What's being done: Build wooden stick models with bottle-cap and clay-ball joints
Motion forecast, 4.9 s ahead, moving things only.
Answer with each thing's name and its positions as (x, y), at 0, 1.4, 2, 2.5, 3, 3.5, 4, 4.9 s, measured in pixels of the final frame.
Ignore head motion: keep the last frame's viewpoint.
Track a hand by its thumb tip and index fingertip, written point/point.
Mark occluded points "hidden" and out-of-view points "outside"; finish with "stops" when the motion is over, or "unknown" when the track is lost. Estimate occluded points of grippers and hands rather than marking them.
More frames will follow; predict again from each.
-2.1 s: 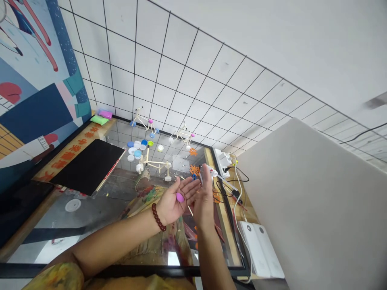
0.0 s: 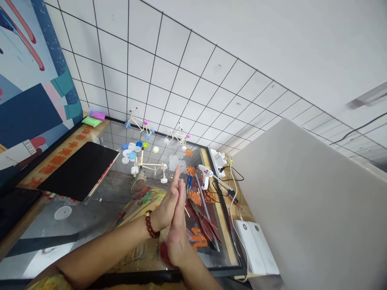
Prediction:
pink-purple clay ball: hidden (177, 205) (172, 203) (174, 205) (170, 210) (173, 199) (191, 194) (195, 209)
left hand: (178, 190)/(188, 173) (168, 175)/(181, 168) (167, 173)/(177, 173) (172, 173)/(188, 182) unknown
right hand: (182, 224)/(187, 184) (190, 187)/(207, 171) (181, 191)/(193, 176) (179, 197)/(190, 182) (175, 199)/(179, 184) (177, 207)/(177, 193) (190, 195)/(186, 186) (200, 218)/(196, 204)

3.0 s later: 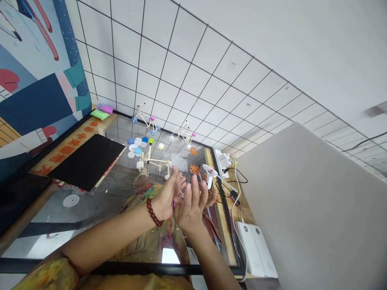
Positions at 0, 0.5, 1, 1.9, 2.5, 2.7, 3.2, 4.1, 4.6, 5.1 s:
pink-purple clay ball: (175, 205) (178, 195) (196, 191) (199, 206) (201, 206) (196, 203) (188, 198) (176, 200) (175, 208) (183, 202)
right hand: (180, 195)/(187, 180) (182, 202)/(182, 189) (195, 192)/(192, 183) (203, 216)/(200, 201) (202, 219)/(201, 204) (196, 211)/(196, 196) (186, 201)/(186, 190) (178, 206)/(174, 196) (173, 212)/(173, 205) (182, 200)/(182, 197)

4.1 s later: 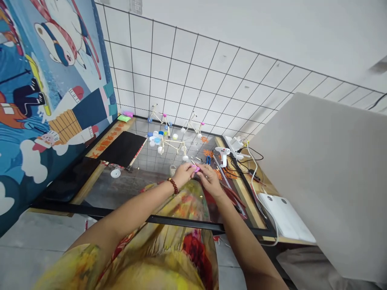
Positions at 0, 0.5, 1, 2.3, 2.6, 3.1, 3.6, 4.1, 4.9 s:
pink-purple clay ball: (197, 169) (196, 173) (203, 170) (192, 155) (191, 156) (192, 157) (192, 159) stops
left hand: (198, 168)/(195, 173) (199, 168)/(196, 178) (165, 151)/(157, 137) (167, 150)/(165, 141) (166, 149)/(164, 140) (166, 149)/(163, 139) (167, 153)/(164, 141) (167, 151)/(166, 144) (169, 153)/(167, 146)
right hand: (199, 173)/(194, 165) (195, 176)/(194, 172) (201, 169)/(201, 166) (184, 152)/(185, 151) (186, 153)/(185, 155) (185, 154)/(185, 157) (184, 157)/(185, 159) (185, 157)/(185, 161) (193, 163)/(195, 163)

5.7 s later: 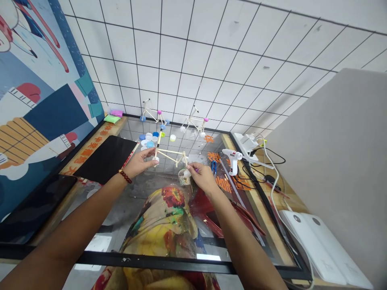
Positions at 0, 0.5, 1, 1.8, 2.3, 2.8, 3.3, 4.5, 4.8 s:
pink-purple clay ball: hidden hidden hidden hidden hidden (198, 174) (217, 167) (195, 192) (194, 192)
left hand: (158, 162)/(158, 149) (158, 163)/(157, 149) (156, 165)/(155, 151) (157, 166)/(157, 151) (158, 167)/(157, 152) (159, 168)/(158, 151) (149, 156)/(142, 134) (194, 193)/(193, 191) (197, 190)/(198, 188)
right hand: (188, 167)/(186, 170) (190, 162)/(188, 158) (188, 163)/(187, 162) (187, 171)/(188, 175) (188, 170)/(187, 175) (188, 172)/(188, 174) (212, 168)/(208, 163) (198, 200)/(192, 189) (194, 198)/(193, 189)

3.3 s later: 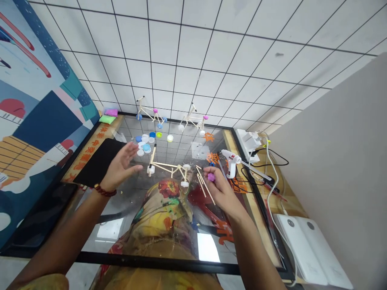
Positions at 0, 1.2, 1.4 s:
pink-purple clay ball: (211, 177) (187, 205) (185, 204)
left hand: (141, 169)/(133, 144) (185, 206)/(185, 202) (188, 204)/(190, 200)
right hand: (205, 178)/(202, 172) (189, 213)/(183, 203) (185, 211)/(184, 202)

